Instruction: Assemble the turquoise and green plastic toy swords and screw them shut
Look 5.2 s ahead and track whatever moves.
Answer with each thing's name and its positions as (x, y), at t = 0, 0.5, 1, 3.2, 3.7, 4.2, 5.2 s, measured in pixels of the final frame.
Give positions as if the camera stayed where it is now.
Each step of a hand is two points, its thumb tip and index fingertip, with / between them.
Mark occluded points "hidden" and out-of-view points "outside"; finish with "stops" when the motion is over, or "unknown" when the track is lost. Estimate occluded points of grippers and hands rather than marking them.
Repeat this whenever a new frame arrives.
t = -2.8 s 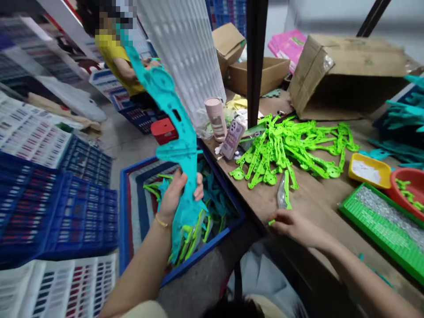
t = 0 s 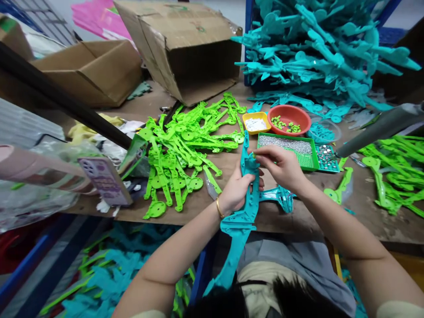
turquoise toy sword cover shell: (240, 226) (260, 227) (277, 185) (292, 194) (287, 198) (289, 196) (290, 196)
small green plastic peg: (252, 155) (287, 153) hidden hidden hidden hidden hidden
left hand: (262, 174)/(254, 158) (291, 181)/(281, 150) (316, 186)/(322, 157) (218, 218)/(219, 212) (219, 213)/(224, 221) (220, 212)/(227, 223) (227, 209)/(219, 204)
right hand: (257, 158)/(251, 155) (289, 161)/(284, 159) (343, 188)/(344, 160) unknown

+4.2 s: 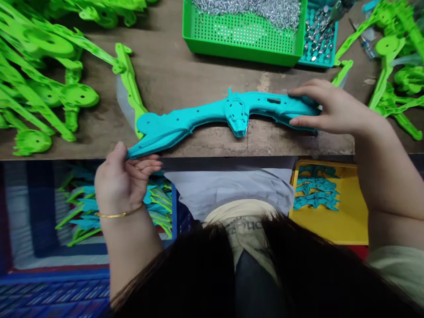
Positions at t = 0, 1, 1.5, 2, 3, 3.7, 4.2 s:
turquoise toy sword cover shell: (237, 111) (239, 112) (241, 102) (256, 100) (276, 94) (272, 91) (264, 96)
green and clear toy blade: (129, 88) (129, 88) (149, 76) (186, 63) (205, 54) (203, 53) (192, 73)
green and clear toy blade: (342, 76) (342, 76) (354, 85) (418, 56) (417, 52) (378, 56) (370, 57)
left hand: (126, 141)/(147, 155) (126, 135)/(115, 129) (308, 104)/(292, 107) (301, 125)/(286, 118) (303, 138)/(308, 82) (312, 126)/(305, 77) (314, 116)/(284, 116)
right hand: (292, 122)/(283, 93) (287, 130)/(282, 101) (321, 104)/(330, 89) (332, 112)/(349, 90) (336, 110)/(326, 100) (312, 146)/(308, 138) (340, 126)/(319, 129)

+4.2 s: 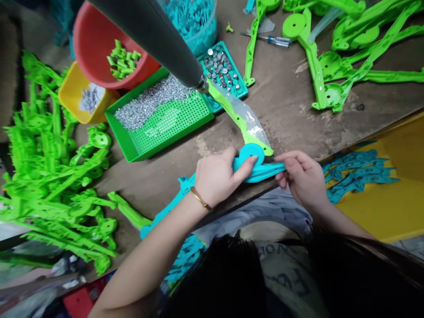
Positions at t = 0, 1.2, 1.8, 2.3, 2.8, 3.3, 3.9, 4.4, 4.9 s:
turquoise toy sword cover shell: (189, 186) (191, 176) (204, 188) (209, 185) (206, 195) (222, 197) (218, 176) (198, 183) (194, 184)
green and clear toy blade: (128, 212) (112, 217) (115, 224) (118, 216) (132, 206) (147, 196) (135, 194) (136, 200) (140, 199)
green and clear toy blade: (240, 117) (257, 68) (294, 45) hidden hidden hidden hidden hidden (190, 107)
left hand: (255, 158)/(235, 163) (200, 149)/(200, 147) (206, 175)/(200, 192) (202, 181)/(195, 192) (213, 173)/(205, 173) (222, 171)/(216, 174) (198, 178)/(200, 186) (192, 184)/(196, 189) (189, 182)/(196, 187)
right hand: (285, 158)/(274, 160) (286, 131)/(278, 131) (221, 175)/(232, 184) (208, 219)/(207, 196) (196, 227)/(202, 203) (190, 231)/(199, 223) (217, 235)/(225, 229) unknown

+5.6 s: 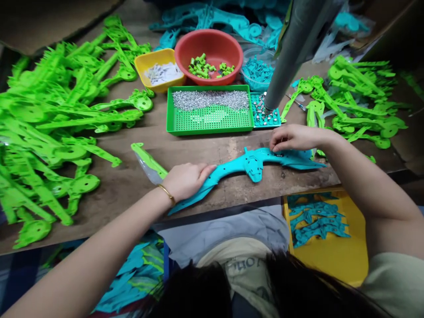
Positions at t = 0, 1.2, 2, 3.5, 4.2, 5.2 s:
green and clear toy blade: (148, 164) (147, 167) (184, 176) (181, 168) (165, 157) (165, 154)
green and clear toy blade: (316, 117) (314, 127) (303, 119) stops
grey electric screwdriver: (295, 44) (295, 44) (271, 47) (92, 65) (187, 57) (185, 61)
left hand: (213, 167)/(206, 176) (213, 170)/(202, 178) (172, 143)/(164, 142) (165, 137)/(167, 139) (154, 139)/(152, 136) (174, 157)/(168, 148)
right hand: (273, 152)/(273, 153) (254, 152)/(251, 151) (235, 63)/(244, 35) (74, 91)/(93, 88) (164, 67)/(176, 66) (155, 64)/(175, 67)

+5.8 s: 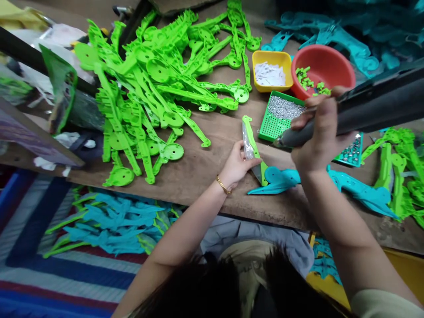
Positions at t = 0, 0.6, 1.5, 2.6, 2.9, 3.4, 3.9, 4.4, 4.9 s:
grey electric screwdriver: (358, 110) (371, 103) (388, 95) (371, 134) (363, 96) (354, 96) (349, 100) (369, 176) (374, 144)
left hand: (264, 160)/(251, 144) (266, 161)/(252, 145) (272, 171)/(253, 159) (271, 171)/(253, 159) (270, 172)/(255, 159) (271, 173)/(256, 160) (272, 173)/(256, 160) (268, 169)/(257, 161) (266, 169)/(256, 168)

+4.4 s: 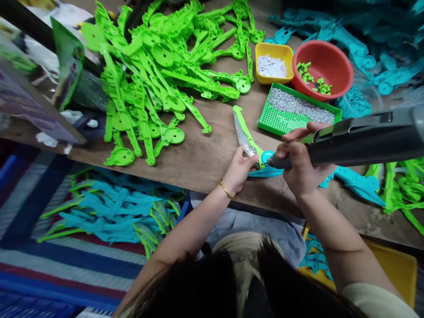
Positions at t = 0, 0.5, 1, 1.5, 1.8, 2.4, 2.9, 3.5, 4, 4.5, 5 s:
green and clear toy blade: (246, 135) (252, 129) (255, 133) stops
grey electric screwdriver: (354, 143) (361, 120) (362, 86) (382, 92) (348, 162) (365, 139) (366, 89) (361, 91) (381, 145) (398, 109) (374, 95)
left hand: (265, 154)/(255, 149) (263, 155)/(254, 155) (264, 172)/(254, 174) (262, 170)/(252, 169) (261, 170)/(248, 165) (258, 174)/(247, 169) (286, 176)/(279, 156) (282, 178)/(275, 154) (283, 173)/(277, 157) (281, 173)/(273, 156) (287, 167)/(282, 160)
right hand: (289, 149)/(306, 130) (299, 123)/(309, 106) (328, 82)/(330, 85) (351, 81)/(354, 84) (300, 166)/(317, 144) (312, 137)/(323, 121) (332, 87)/(333, 91) (334, 82)/(334, 88) (319, 145)/(341, 130) (350, 106)/(358, 100) (339, 91)/(335, 94)

